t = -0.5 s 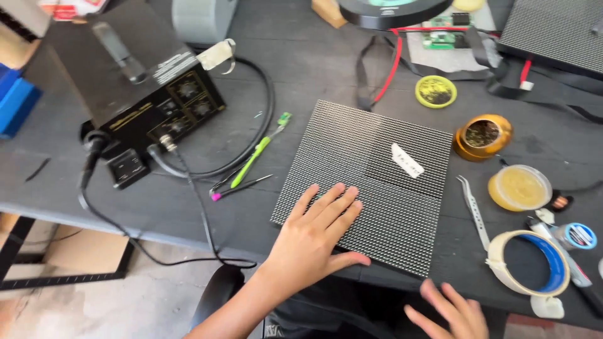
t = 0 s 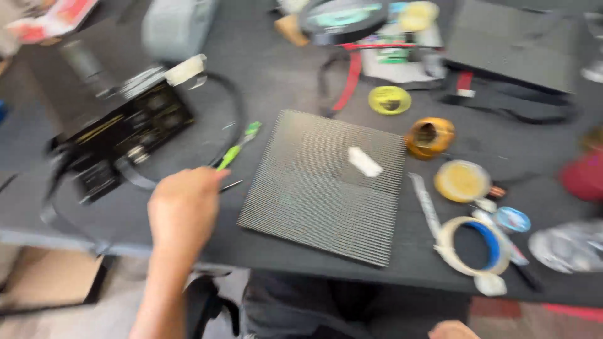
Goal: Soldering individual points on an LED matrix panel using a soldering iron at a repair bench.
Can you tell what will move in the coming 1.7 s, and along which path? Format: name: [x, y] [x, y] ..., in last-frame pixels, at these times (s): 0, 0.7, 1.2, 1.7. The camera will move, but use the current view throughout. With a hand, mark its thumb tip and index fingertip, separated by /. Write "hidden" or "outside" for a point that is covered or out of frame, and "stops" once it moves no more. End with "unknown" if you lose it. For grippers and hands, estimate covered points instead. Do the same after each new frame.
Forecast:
left hand: [212, 185]/[226, 177] [262, 258]/[278, 270] [373, 317]/[344, 323] [273, 302]/[261, 267]
right hand: [440, 338]/[435, 334] [500, 309]/[533, 280] [502, 333]/[530, 308] [465, 310]/[458, 291]

